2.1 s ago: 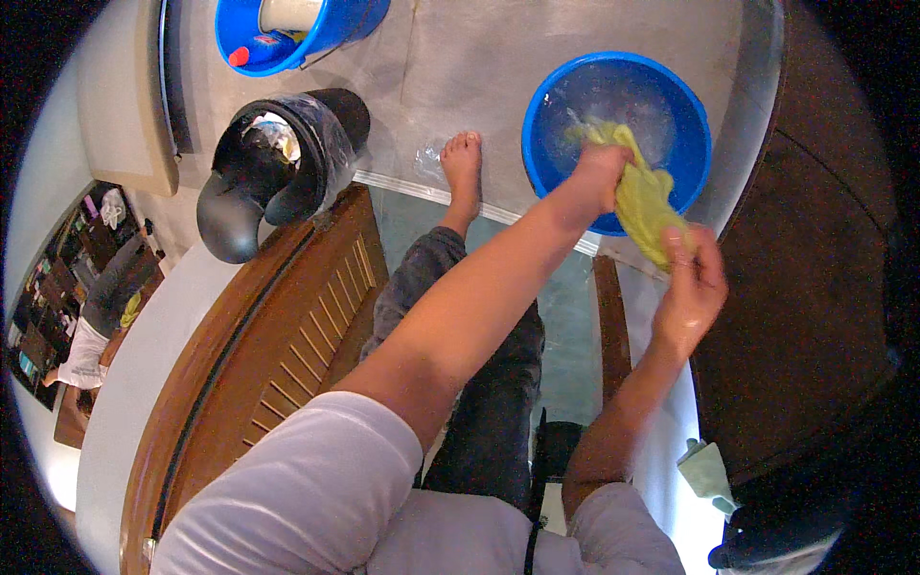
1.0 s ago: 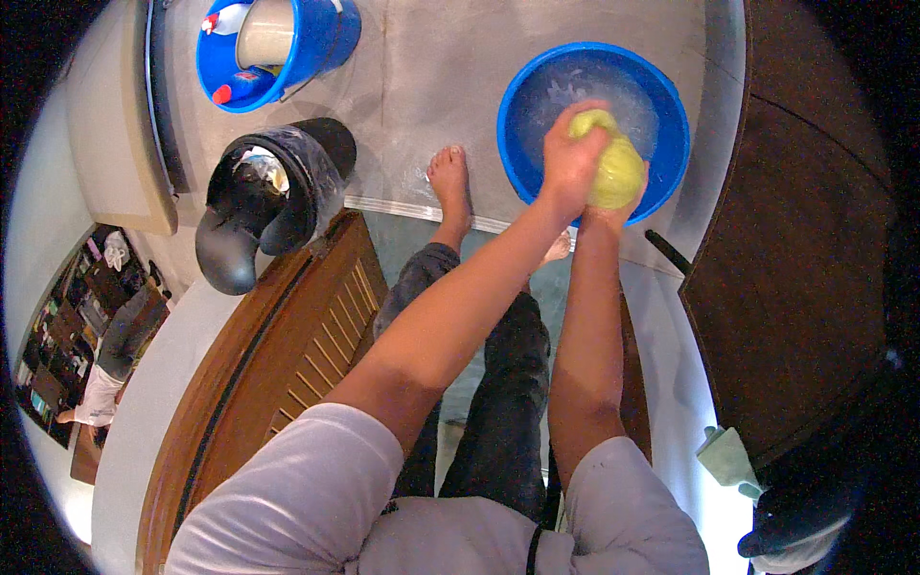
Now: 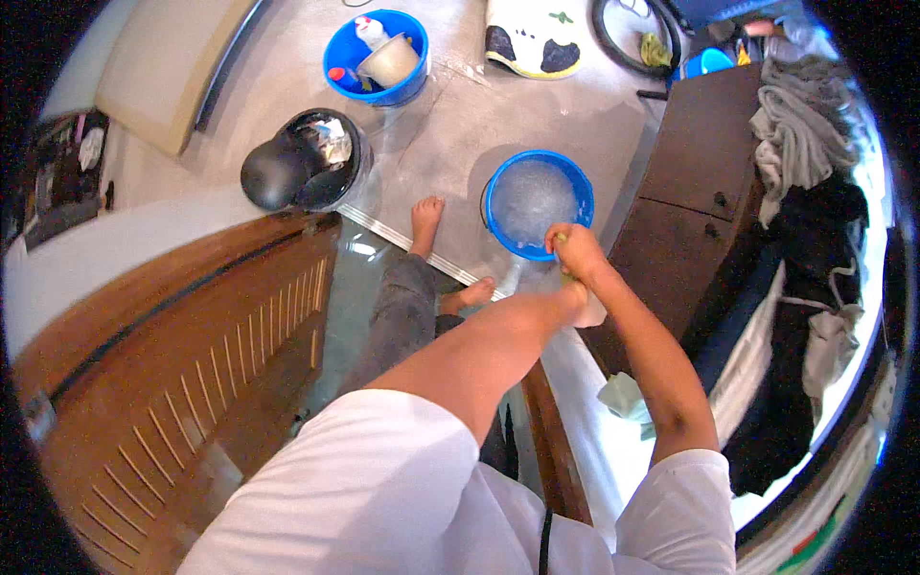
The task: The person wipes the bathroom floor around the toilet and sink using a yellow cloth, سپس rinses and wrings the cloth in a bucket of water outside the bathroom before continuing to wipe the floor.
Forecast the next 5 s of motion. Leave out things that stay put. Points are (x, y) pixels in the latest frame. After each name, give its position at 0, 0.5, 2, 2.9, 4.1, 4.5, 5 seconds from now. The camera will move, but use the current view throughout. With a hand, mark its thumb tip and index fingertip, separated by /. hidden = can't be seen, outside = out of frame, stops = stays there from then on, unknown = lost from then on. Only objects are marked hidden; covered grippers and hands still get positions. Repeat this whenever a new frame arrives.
yellow cloth: (566, 259) (557, 294) outside (312, 495) (339, 470) (312, 470) (302, 475)
left hand: (580, 317)/(580, 314) (558, 357)/(572, 355) outside (362, 550)/(360, 548) (356, 465)/(363, 474) (353, 452)/(359, 460) (349, 454)/(356, 462)
right hand: (557, 245)/(549, 249) (539, 260)/(531, 241) outside (314, 498)/(318, 491) (351, 467)/(347, 464) (319, 473)/(315, 469) (316, 477)/(312, 472)

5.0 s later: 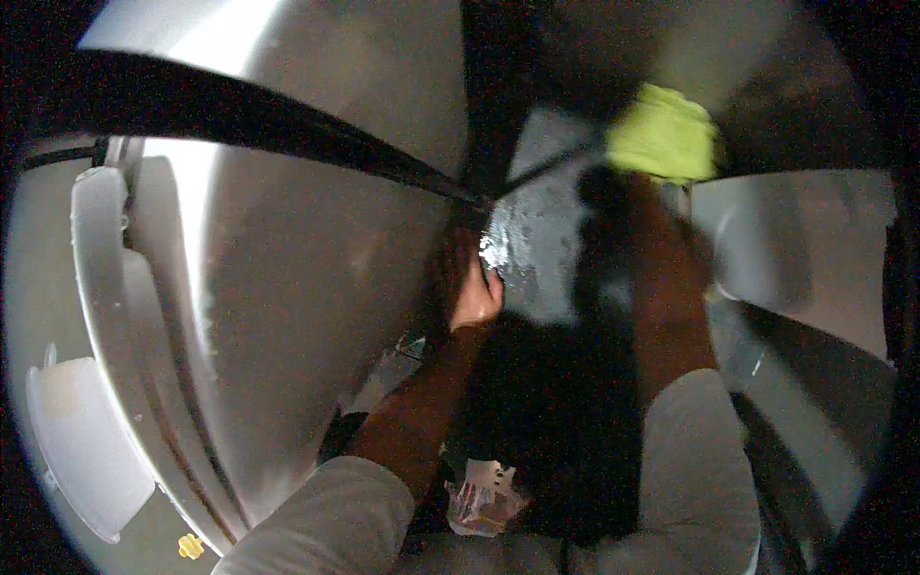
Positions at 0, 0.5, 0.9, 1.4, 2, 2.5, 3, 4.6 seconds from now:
yellow cloth: (663, 135) (596, 293) (639, 213) (602, 363) (650, 305) (435, 227) (420, 447) (799, 310)
left hand: (489, 275)/(468, 244) (471, 260)/(448, 231) (461, 259)/(437, 229) (455, 254)/(430, 223) (440, 231)/(426, 202) (378, 351)/(377, 342) (370, 351)/(371, 340) (611, 246)/(619, 209)
right hand: (605, 132)/(622, 141) (588, 310)/(599, 298) (655, 238)/(668, 231) (590, 399)/(614, 376) (625, 333)/(641, 322) (421, 271)/(438, 229) (442, 444)/(433, 434) (841, 318)/(837, 295)

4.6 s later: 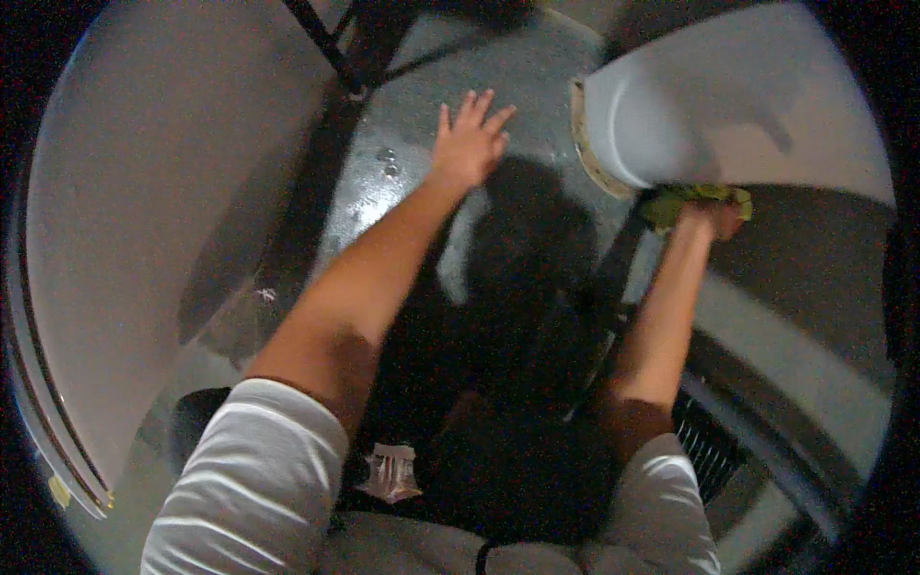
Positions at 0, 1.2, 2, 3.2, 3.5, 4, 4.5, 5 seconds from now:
yellow cloth: (690, 204) hidden (671, 152) (647, 193) (663, 191) (612, 187) (514, 281) (718, 323)
left hand: (501, 137)/(508, 107) (477, 137)/(482, 103) (536, 117)/(536, 90) (597, 142)/(605, 121) (594, 134)/(600, 115) (577, 129)/(579, 117) (558, 185)/(555, 179) (729, 266)/(719, 310)
right hand: (736, 207)/(730, 191) (680, 203)/(683, 204) (688, 169)/(698, 171) (642, 198)/(646, 195) (673, 186)/(679, 188) (597, 198)/(608, 179) (530, 290)/(518, 268) (742, 341)/(737, 295)

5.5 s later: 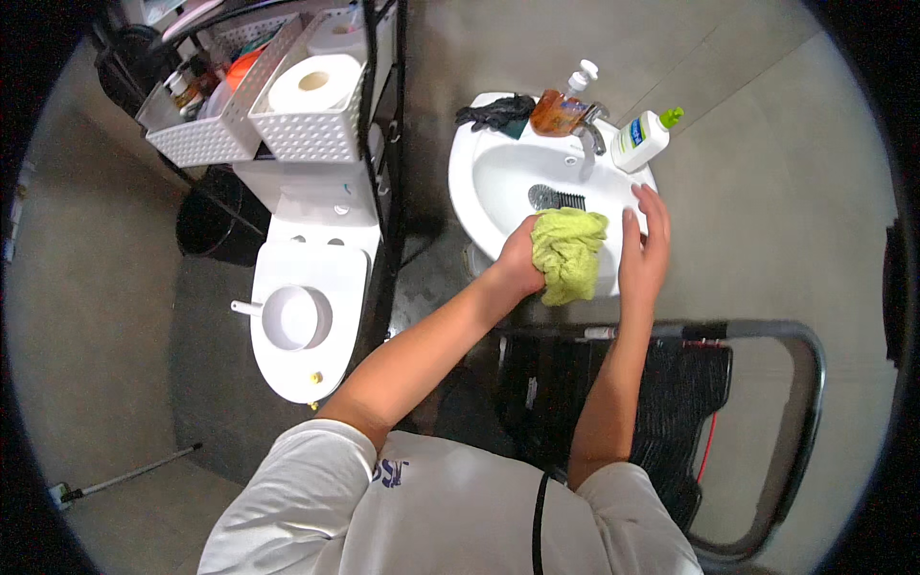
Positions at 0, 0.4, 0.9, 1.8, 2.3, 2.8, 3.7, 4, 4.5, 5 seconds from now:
yellow cloth: (568, 252) (562, 206) (578, 191) (535, 207) (590, 202) (559, 188) (552, 193) (560, 197) (534, 185) (569, 205)
white Cetaphil bottle with green pump: (641, 141) (641, 141) (641, 141) (641, 141) (640, 133) (615, 116) stops
black slatted soap rack: (569, 201) (569, 201) (569, 201) (569, 201) (569, 201) (569, 201) (634, 189) (623, 160) stops
round metal drain strainer: (540, 196) (540, 196) (540, 196) (540, 196) (540, 196) (540, 196) hidden hidden (567, 197) (637, 130)
left hand: (560, 224)/(583, 217) (548, 174)/(567, 176) (570, 158)/(580, 166) (524, 173)/(537, 183) (591, 167)/(600, 178) (562, 149)/(564, 158) (561, 157)/(562, 172) (580, 168)/(575, 179) (554, 156)/(549, 168) (585, 186)/(572, 189)
right hand: (627, 215)/(638, 189) (596, 109)/(597, 101) (602, 183)/(593, 183) (584, 165)/(572, 162) (624, 150)/(643, 151) (584, 213)/(598, 214) (637, 198)/(641, 201) (630, 161)/(639, 157) (552, 216)/(571, 202) (647, 173)/(650, 169)

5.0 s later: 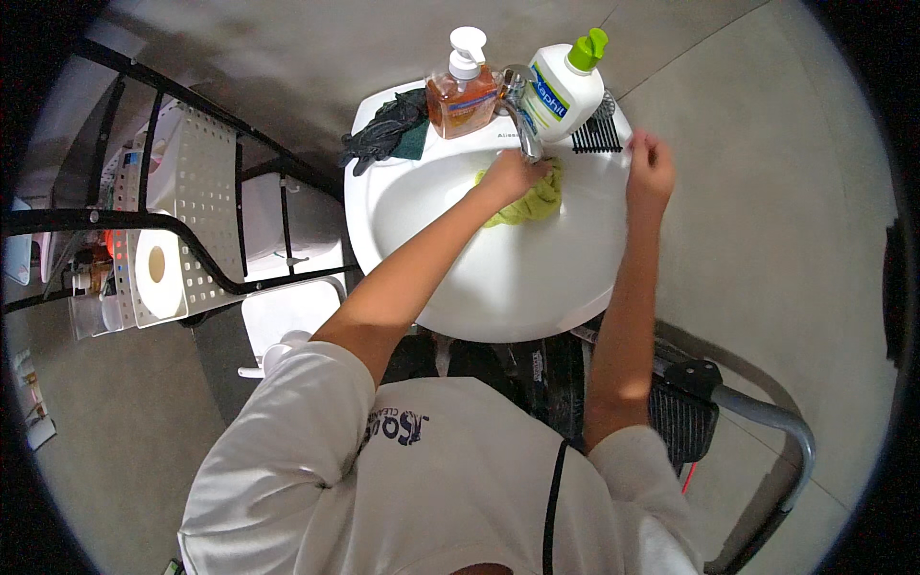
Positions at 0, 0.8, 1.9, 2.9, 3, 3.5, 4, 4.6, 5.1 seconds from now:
yellow cloth: (529, 198) (515, 185) (501, 207) (496, 193) (502, 193) (497, 187) (537, 217) (695, 236) (592, 216)
left hand: (546, 169)/(531, 172) (514, 174)/(493, 172) (495, 161)/(504, 179) (465, 159)/(478, 163) (470, 166)/(490, 174) (466, 182)/(456, 176) (551, 187)/(560, 191) (515, 139)/(516, 150) (528, 160)/(541, 167)
right hand: (630, 144)/(635, 133) (541, 166)/(534, 164) (503, 153)/(509, 159) (526, 189)/(524, 181) (533, 157)/(517, 163) (545, 149)/(544, 163) (568, 218)/(575, 210) (830, 196)/(822, 179) (664, 199)/(666, 183)

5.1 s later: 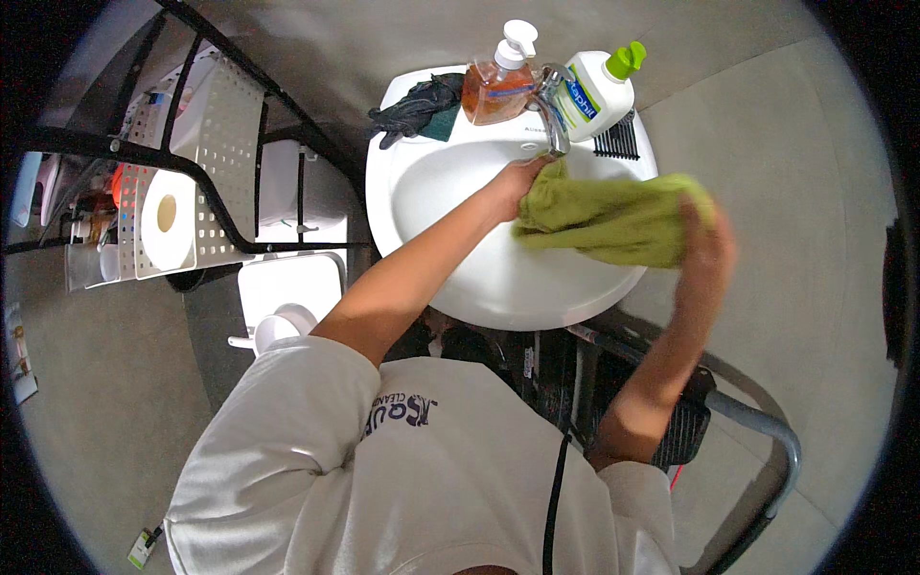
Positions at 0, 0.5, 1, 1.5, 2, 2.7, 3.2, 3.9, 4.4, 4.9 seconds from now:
yellow cloth: (611, 217) (534, 204) (534, 204) (529, 202) (519, 189) (531, 198) (590, 202) (654, 218) (654, 238) (647, 237)
left hand: (553, 158)/(564, 166) (539, 182)/(539, 170) (527, 149)/(542, 171) (509, 153)/(509, 157) (488, 138)/(508, 145) (515, 166)/(525, 194) (534, 183)/(542, 201) (536, 215)/(539, 207) (562, 185)/(572, 169) (555, 243)/(548, 239)
right hand: (683, 208)/(685, 195) (560, 153)/(547, 160) (536, 133)/(542, 142) (534, 177)/(535, 175) (539, 174)/(532, 168) (545, 189)/(558, 169) (635, 184)/(637, 176) (717, 205)/(723, 195) (719, 227)/(726, 218) (699, 225)/(709, 220)

